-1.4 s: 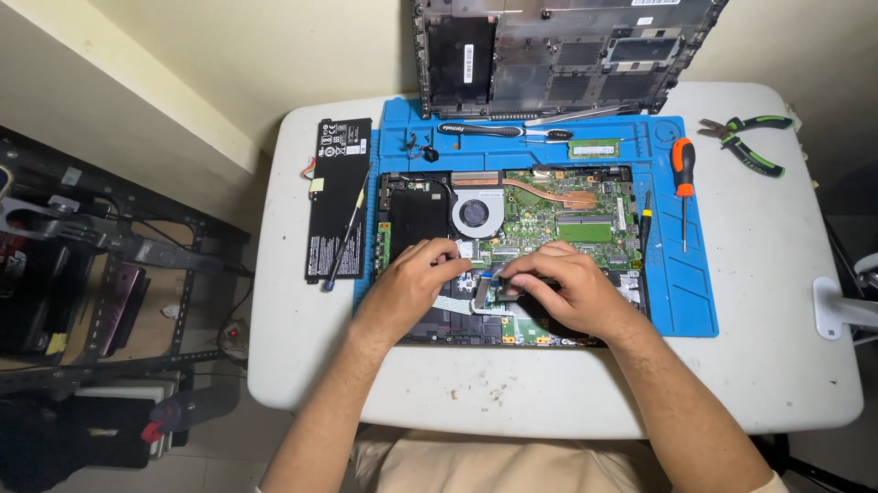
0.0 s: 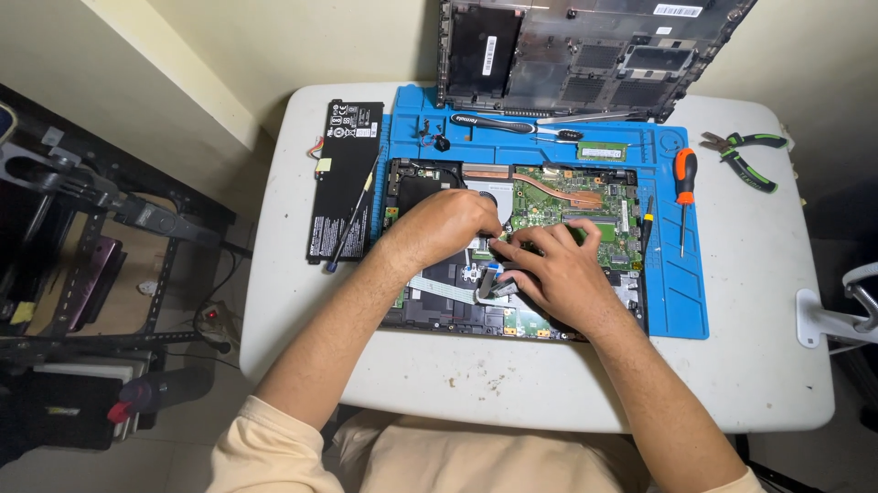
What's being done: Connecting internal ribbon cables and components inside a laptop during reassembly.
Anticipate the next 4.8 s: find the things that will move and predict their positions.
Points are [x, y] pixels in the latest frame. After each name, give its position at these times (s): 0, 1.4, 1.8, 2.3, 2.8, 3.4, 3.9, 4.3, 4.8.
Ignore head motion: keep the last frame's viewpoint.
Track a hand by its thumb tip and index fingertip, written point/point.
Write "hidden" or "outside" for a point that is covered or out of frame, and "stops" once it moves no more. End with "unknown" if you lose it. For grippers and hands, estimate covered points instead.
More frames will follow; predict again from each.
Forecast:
left hand: [485, 225]/[498, 235] [483, 247]/[486, 241] [484, 243]/[485, 244] [480, 241]/[482, 241] [479, 238]/[484, 238] [483, 235]/[484, 239] [486, 235]/[485, 237] [484, 239]/[485, 240] [474, 246]/[488, 237]
right hand: [500, 276]/[497, 249] [507, 267]/[498, 251] [518, 255]/[511, 237] [493, 243]/[500, 240] [496, 244]/[499, 239] [497, 248]/[499, 239] [496, 246]/[498, 237] [503, 245]/[497, 234] [508, 256]/[495, 238]

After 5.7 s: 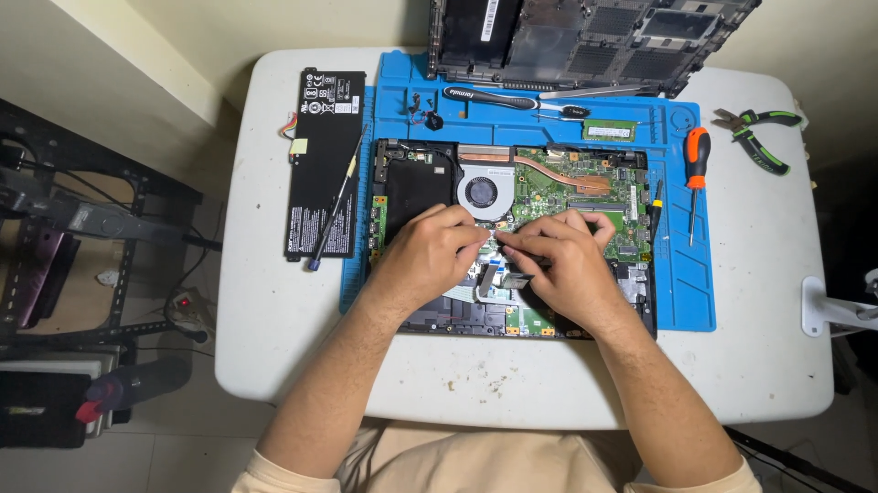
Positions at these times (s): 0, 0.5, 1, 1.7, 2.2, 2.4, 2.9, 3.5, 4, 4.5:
thin black antenna wire: [492, 231] [494, 232] [493, 231] [494, 233] [495, 228] [496, 226] [456, 220] [460, 223] stops
left hand: [477, 237]/[486, 240] [484, 239]/[490, 230] [482, 234]/[489, 229] [482, 236]/[485, 234] [484, 236]/[487, 233] [486, 236]/[488, 233] [439, 220]/[446, 217] [452, 228]/[453, 224] [452, 229]/[453, 225] [462, 225]/[458, 219]
right hand: [506, 252]/[501, 241] [502, 245]/[502, 238] [499, 238]/[501, 234] [499, 238]/[502, 230] [505, 237]/[498, 232] [502, 238]/[500, 233] [514, 236]/[512, 213] [481, 255]/[483, 226] [481, 259]/[484, 223] [472, 265]/[477, 228]

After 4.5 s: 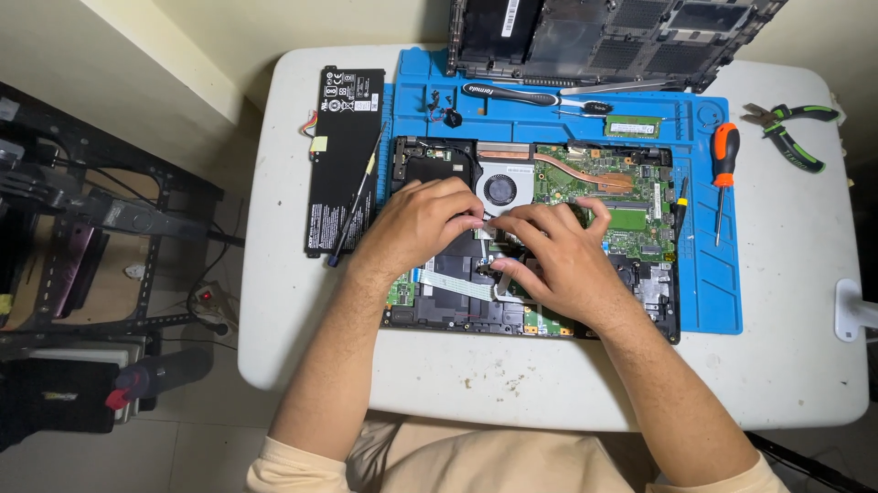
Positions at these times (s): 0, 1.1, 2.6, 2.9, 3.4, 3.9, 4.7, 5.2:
right hand: [491, 262]/[497, 225] [482, 264]/[488, 224] [483, 270]/[496, 223] [476, 271]/[489, 221] [476, 278]/[486, 226] [475, 285]/[485, 225] [493, 225]/[530, 151] [484, 227]/[537, 146]

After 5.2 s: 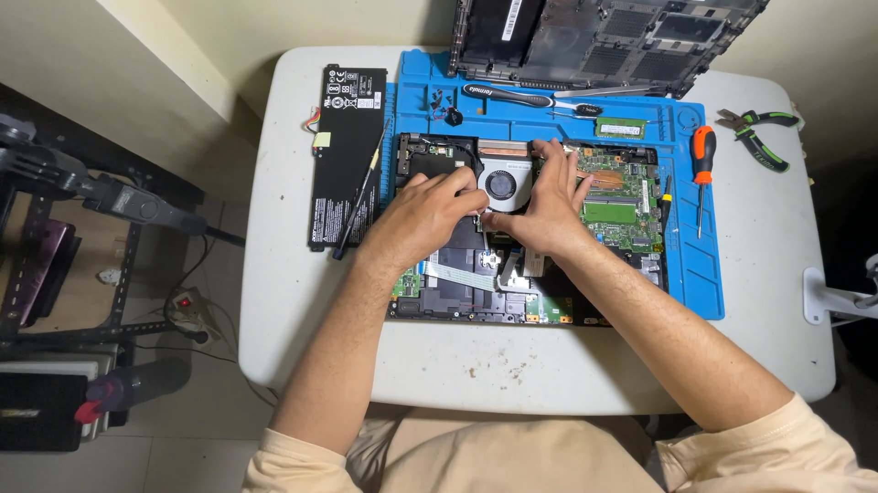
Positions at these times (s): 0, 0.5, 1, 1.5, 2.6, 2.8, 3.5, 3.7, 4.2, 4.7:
left hand: [475, 210]/[475, 212] [477, 209]/[472, 213] [476, 208]/[471, 214] [477, 208]/[472, 213] [471, 223]/[474, 218] [471, 223]/[474, 219] [470, 232]/[476, 221] [471, 232]/[475, 222] [469, 228]/[478, 222] [477, 222]/[477, 221]
right hand: [484, 222]/[533, 145] [482, 221]/[534, 144] [482, 221]/[534, 144] [484, 221]/[534, 143] [483, 220]/[537, 141] [483, 219]/[537, 141] [515, 202]/[569, 141] [530, 197]/[588, 145] [521, 205]/[563, 155] [517, 209]/[549, 156]

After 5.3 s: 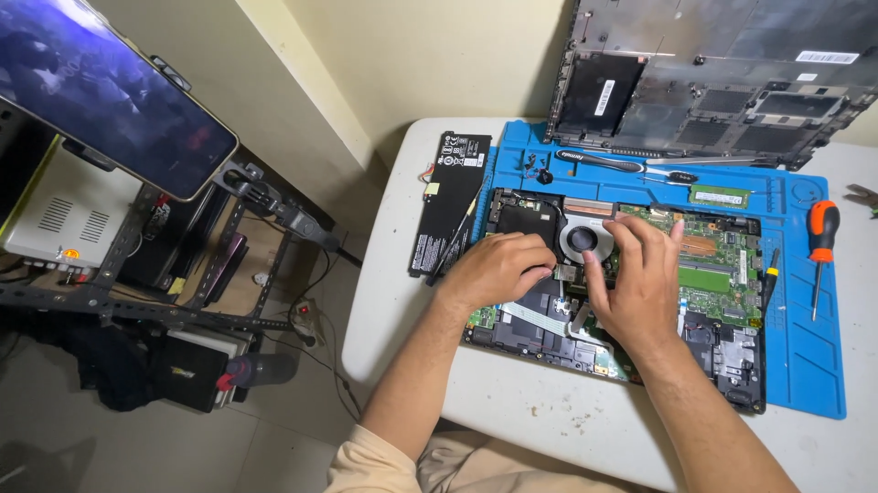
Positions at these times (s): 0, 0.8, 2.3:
right hand: [585, 254]/[605, 220] [593, 251]/[613, 224] [590, 259]/[591, 257]

